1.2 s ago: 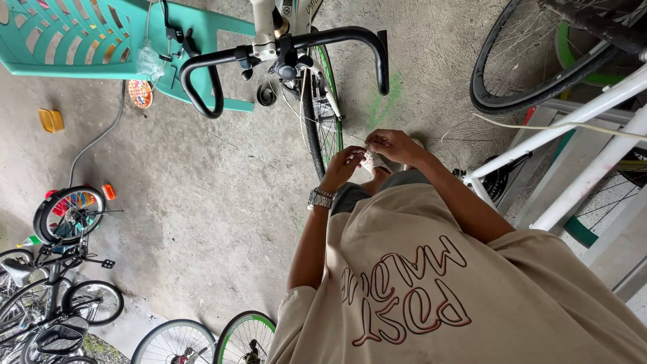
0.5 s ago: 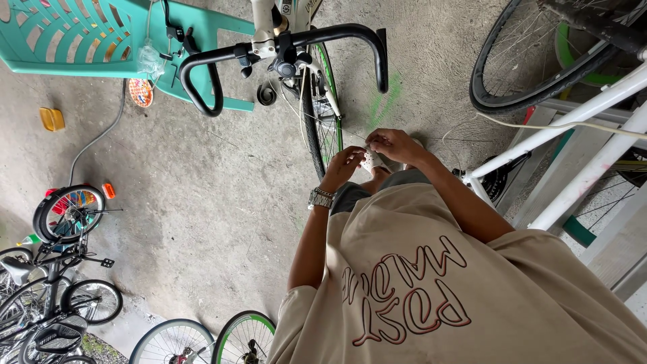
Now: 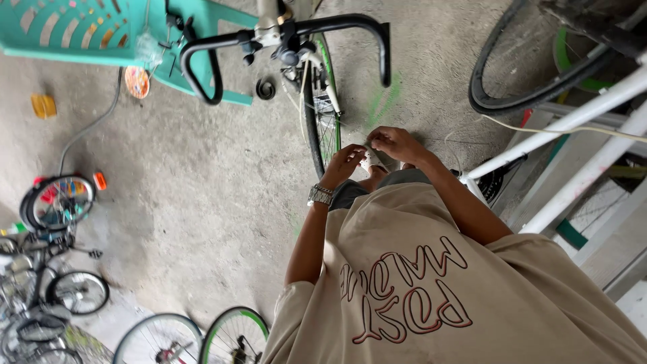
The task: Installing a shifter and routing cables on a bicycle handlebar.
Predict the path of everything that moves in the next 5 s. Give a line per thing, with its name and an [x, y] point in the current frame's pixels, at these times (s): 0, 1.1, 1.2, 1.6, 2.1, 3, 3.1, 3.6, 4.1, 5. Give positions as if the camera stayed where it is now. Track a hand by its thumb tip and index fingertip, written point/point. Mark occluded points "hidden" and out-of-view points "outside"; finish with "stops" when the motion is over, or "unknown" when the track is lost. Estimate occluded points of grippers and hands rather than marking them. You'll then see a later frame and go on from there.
thin steel shifter cable: [358, 138] [339, 137] [335, 135] [333, 132] [324, 125] [292, 176] [292, 175] [297, 192] [307, 190] [303, 187]
white cable housing: [302, 101] [294, 97] [296, 94] [297, 86] [285, 89] [254, 107] [252, 108] [290, 118] [297, 118] [286, 115]
white bicycle with black drop handlebar: [270, 35] [300, 29] [302, 28] [322, 26] [313, 30] [263, 40] stops
left hand: [365, 152]/[368, 149] [298, 123]/[297, 117] [301, 121]/[299, 113] [307, 122]/[303, 111] [296, 129]/[300, 126] [292, 136]/[295, 149] [288, 134]/[293, 149] [286, 141]/[291, 160] [286, 140]/[292, 161] [279, 137]/[286, 159]
right hand: [372, 141]/[366, 138] [357, 154]/[358, 150] [351, 157]/[356, 154] [342, 157]/[348, 155] [333, 150]/[343, 147] [292, 190]/[292, 195] [297, 191]/[294, 194] [303, 201]/[300, 203] [311, 196]/[306, 199] [308, 194]/[307, 200]

